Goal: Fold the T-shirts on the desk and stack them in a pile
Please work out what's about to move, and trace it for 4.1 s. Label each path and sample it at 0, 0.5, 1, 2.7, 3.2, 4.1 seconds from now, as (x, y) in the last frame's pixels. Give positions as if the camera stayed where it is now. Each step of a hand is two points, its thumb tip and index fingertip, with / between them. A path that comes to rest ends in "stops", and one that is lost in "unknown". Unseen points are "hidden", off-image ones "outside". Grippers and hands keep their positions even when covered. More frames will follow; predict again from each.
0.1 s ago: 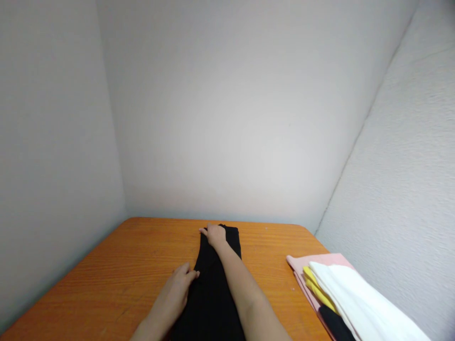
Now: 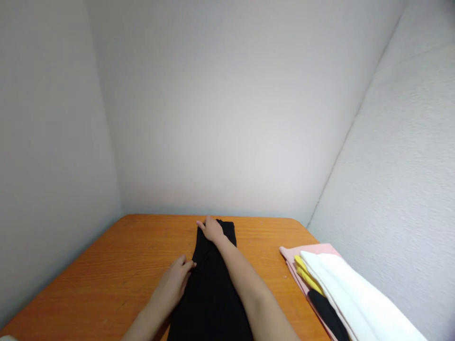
black T-shirt: (210, 289) (210, 332) (210, 332) outside (219, 330) (228, 317)
left hand: (190, 270)/(196, 273) (209, 284)/(212, 263) (211, 291)/(211, 267) unknown
right hand: (199, 222)/(206, 223) (211, 295)/(218, 264) (215, 297)/(220, 265) outside (250, 267)/(252, 271) outside/(234, 301)

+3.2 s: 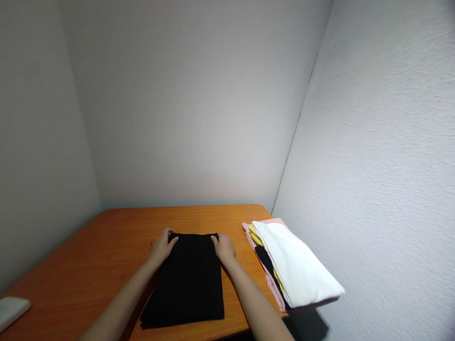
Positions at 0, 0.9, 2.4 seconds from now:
black T-shirt: (188, 278) (192, 263) (288, 251)
left hand: (177, 235)/(175, 233) (181, 275)/(184, 257) (273, 234)/(261, 214)
right hand: (215, 235)/(216, 239) (187, 282)/(198, 254) (306, 241)/(315, 233)

